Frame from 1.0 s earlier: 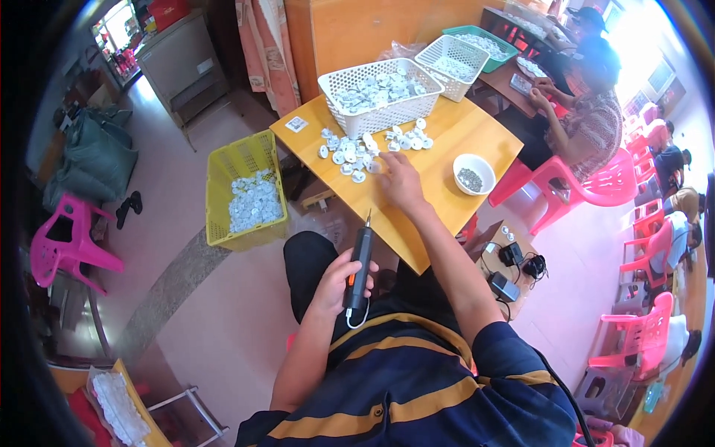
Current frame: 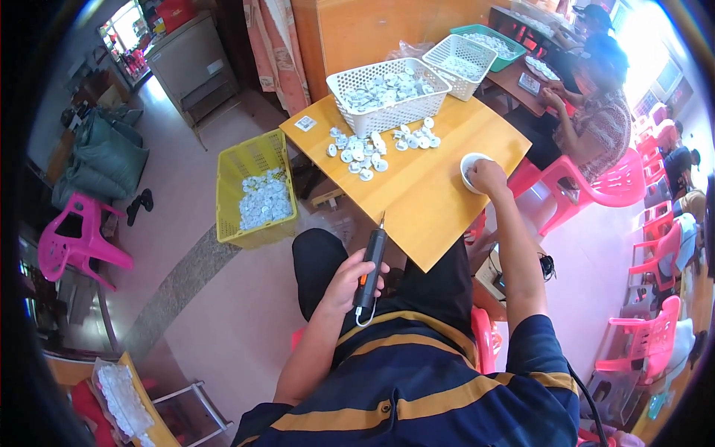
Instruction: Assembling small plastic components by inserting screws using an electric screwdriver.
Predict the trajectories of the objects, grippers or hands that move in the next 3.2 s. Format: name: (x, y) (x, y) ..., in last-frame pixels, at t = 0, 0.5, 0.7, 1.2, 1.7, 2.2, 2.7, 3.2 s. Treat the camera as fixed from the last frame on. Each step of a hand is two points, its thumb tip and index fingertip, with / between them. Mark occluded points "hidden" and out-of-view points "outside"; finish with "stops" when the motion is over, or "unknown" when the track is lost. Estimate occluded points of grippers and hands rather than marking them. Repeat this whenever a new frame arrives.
left hand: (371, 264)/(379, 253) (371, 263)/(379, 253) (372, 265)/(381, 255) (378, 268)/(385, 251) (382, 270)/(387, 250) (385, 275)/(385, 249) stops
right hand: (473, 171)/(475, 172) (476, 160)/(480, 160) (475, 160)/(478, 158) (403, 196)/(403, 193) (401, 201)/(401, 197) (398, 206)/(398, 203) (400, 210)/(400, 206) (404, 211)/(403, 209)

